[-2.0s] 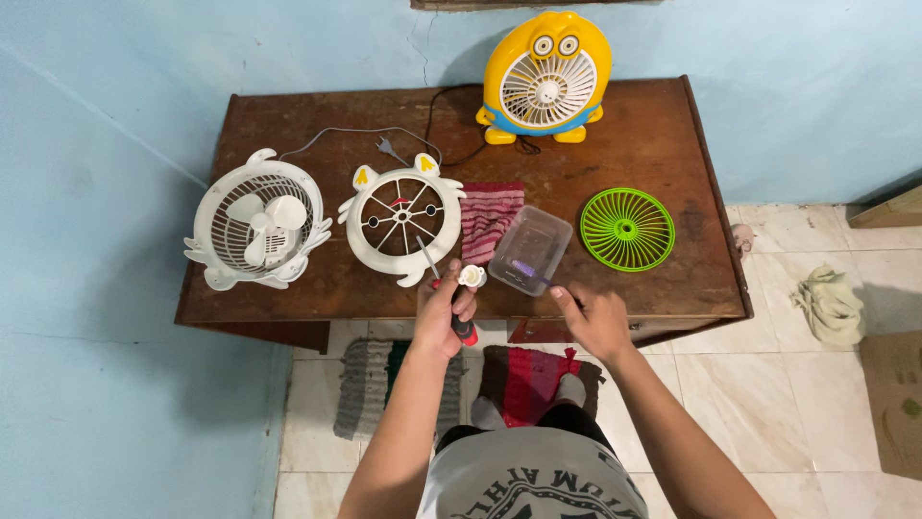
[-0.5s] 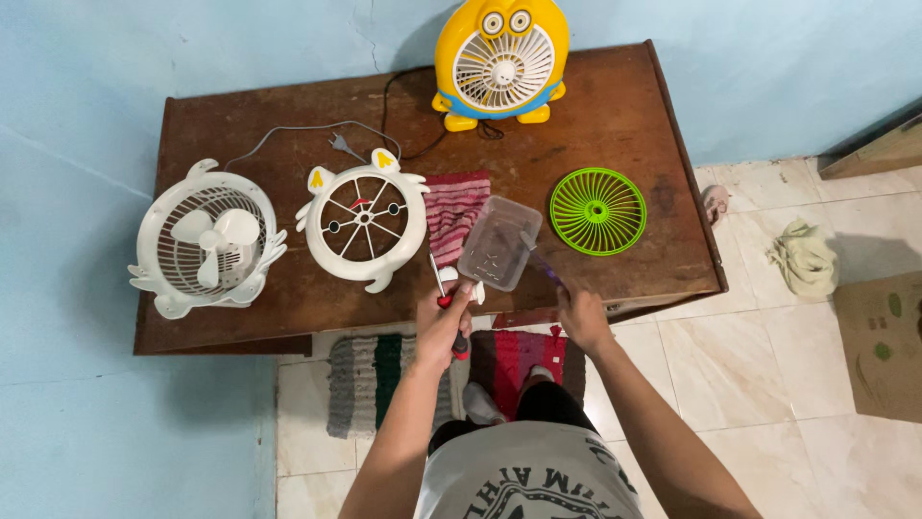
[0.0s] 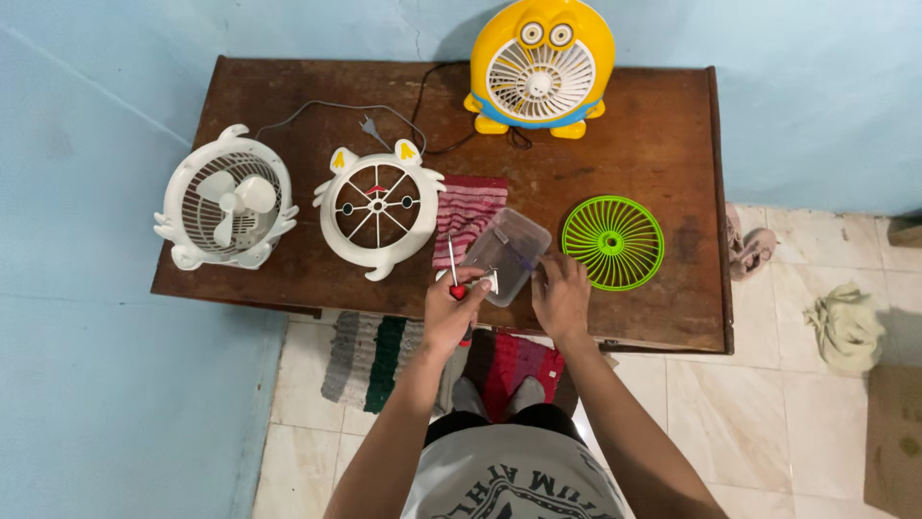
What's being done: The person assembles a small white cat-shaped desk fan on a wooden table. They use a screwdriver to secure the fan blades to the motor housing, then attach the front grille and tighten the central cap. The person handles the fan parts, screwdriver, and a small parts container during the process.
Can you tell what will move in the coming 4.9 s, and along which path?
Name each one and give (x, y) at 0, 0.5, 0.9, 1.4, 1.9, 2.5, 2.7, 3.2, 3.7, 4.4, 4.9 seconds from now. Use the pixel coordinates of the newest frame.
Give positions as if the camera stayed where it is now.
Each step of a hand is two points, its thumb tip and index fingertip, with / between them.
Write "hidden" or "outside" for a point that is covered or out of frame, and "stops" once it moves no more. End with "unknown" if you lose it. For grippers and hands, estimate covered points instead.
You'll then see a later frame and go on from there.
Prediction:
red and black screwdriver: (458, 291) (424, 278) (329, 247) (293, 211) (291, 214) (314, 230) (331, 231) (404, 247) (423, 251) (422, 230) (422, 225)
round white cap: (491, 283) (469, 273) (445, 291) stops
small white hub piece: (442, 275) (447, 275) (424, 228) (375, 215) (377, 224) (377, 225) (378, 216) stops
left hand: (487, 284)/(483, 275) (455, 277)/(442, 266) (340, 230)/(345, 217) (297, 206)/(308, 195) (296, 202)/(310, 193) (314, 215)/(330, 204) (334, 220)/(349, 205) (404, 239)/(421, 228) (428, 239)/(441, 245) (430, 233)/(443, 226) (430, 228)/(441, 215)
right hand: (534, 275)/(538, 258) (465, 289)/(458, 267) (401, 237)/(398, 219) (351, 206)/(350, 194) (354, 214)/(351, 201) (352, 225)/(357, 202) (356, 241)/(362, 225) (502, 279)/(502, 267) (503, 279)/(499, 271) (489, 221)/(486, 216) (487, 221)/(486, 212)

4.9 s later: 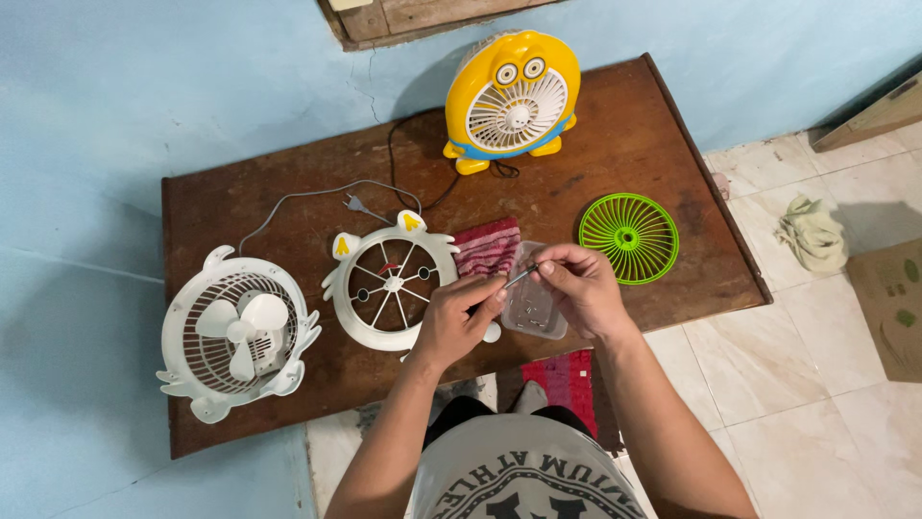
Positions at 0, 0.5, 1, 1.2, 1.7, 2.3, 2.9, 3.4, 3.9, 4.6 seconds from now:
red and black screwdriver: (493, 293) (464, 304) (327, 331) (274, 317) (264, 284) (310, 274) (318, 270) stops
small metal screw: (534, 267) (502, 275) (388, 283) (350, 279) (373, 277) hidden hidden hidden hidden hidden
left hand: (505, 294)/(506, 276) (473, 306)/(476, 290) (331, 354)/(320, 323) (273, 330)/(251, 318) (269, 291)/(246, 277) (325, 279)/(310, 265) (332, 276)/(318, 261) stops
right hand: (547, 265)/(543, 257) (512, 274)/(508, 266) (386, 291)/(383, 288) (346, 286)/(342, 284) (374, 284)/(375, 272) (370, 289)/(367, 278) stops

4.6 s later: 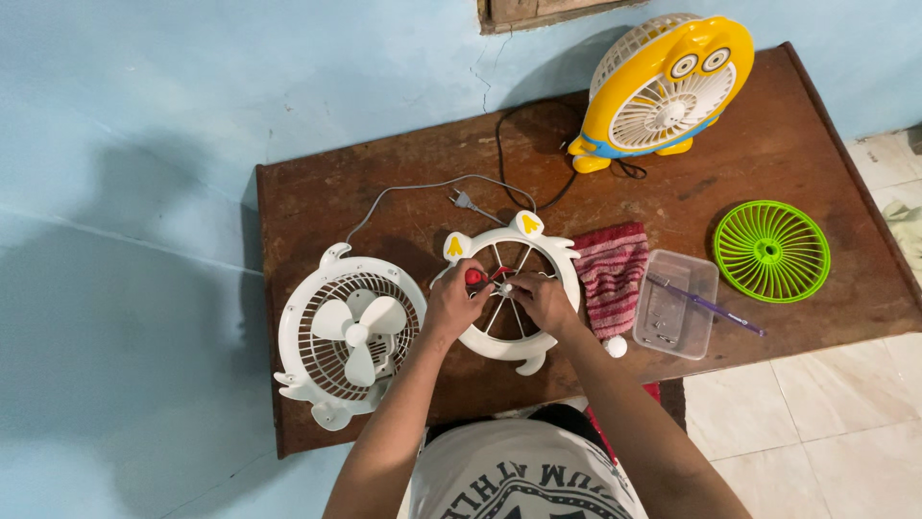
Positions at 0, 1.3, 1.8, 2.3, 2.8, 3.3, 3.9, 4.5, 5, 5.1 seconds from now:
red and black screwdriver: (478, 278) (501, 280) (497, 280) (500, 282) (501, 282) (498, 287) (511, 288) stops
left hand: (492, 286)/(480, 271) (494, 293)/(509, 269) (507, 297)/(502, 272) (509, 298)/(501, 273) (510, 296)/(504, 275) (500, 290)/(505, 277) (522, 297)/(526, 275) (517, 293)/(516, 271) (505, 290)/(508, 275) (512, 297)/(506, 277)

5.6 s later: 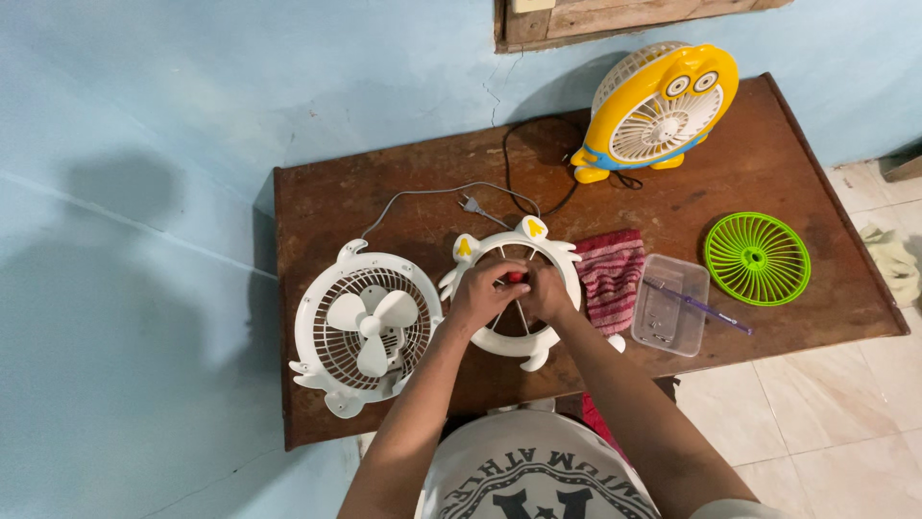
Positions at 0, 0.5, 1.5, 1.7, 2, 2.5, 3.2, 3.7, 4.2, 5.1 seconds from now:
left hand: (525, 289)/(523, 269) (531, 282)/(530, 268) (522, 286)/(514, 273) (516, 286)/(508, 271) (515, 284)/(513, 269) (531, 277)/(521, 260) stops

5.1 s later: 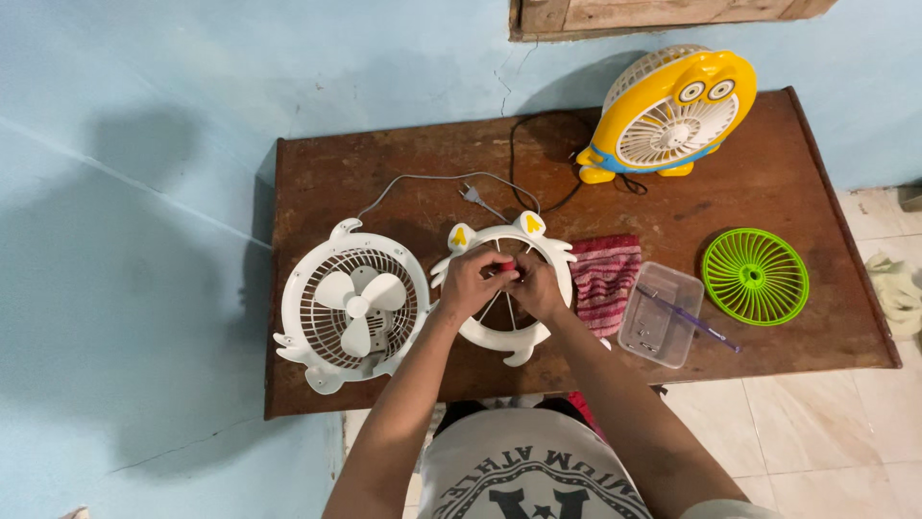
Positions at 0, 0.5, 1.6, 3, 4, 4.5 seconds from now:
left hand: (517, 274)/(508, 258) (512, 281)/(507, 264) (499, 277)/(502, 264) stops

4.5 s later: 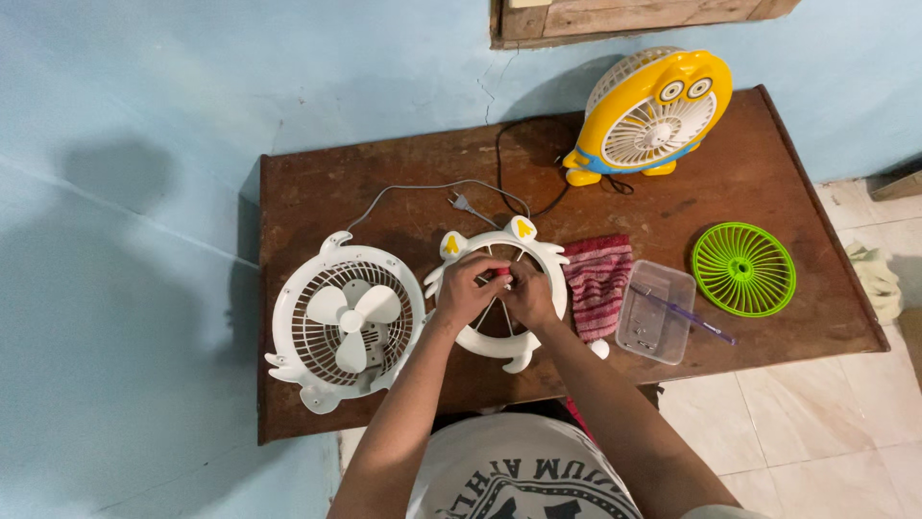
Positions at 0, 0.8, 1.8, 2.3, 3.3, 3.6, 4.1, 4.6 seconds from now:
red and black screwdriver: (503, 272) (502, 271) (504, 279) (547, 293) (660, 341) (626, 325) (648, 330) (721, 333)
thin purple brush: (683, 313) (683, 313) (683, 313) (683, 313) (728, 315) (699, 309) (699, 309) hidden
left hand: (510, 278)/(505, 262) (502, 276)/(503, 262) (502, 284)/(507, 269) (487, 275)/(497, 272) (683, 341)/(685, 346) (627, 297)/(639, 283) (647, 307)/(662, 301) (726, 334)/(738, 332)
right hand: (495, 286)/(499, 269) (496, 291)/(495, 270) (493, 290)/(500, 274) (528, 297)/(534, 274) (749, 316)/(744, 317) (679, 323)/(677, 321) (654, 323)/(646, 317) (746, 307)/(736, 296)

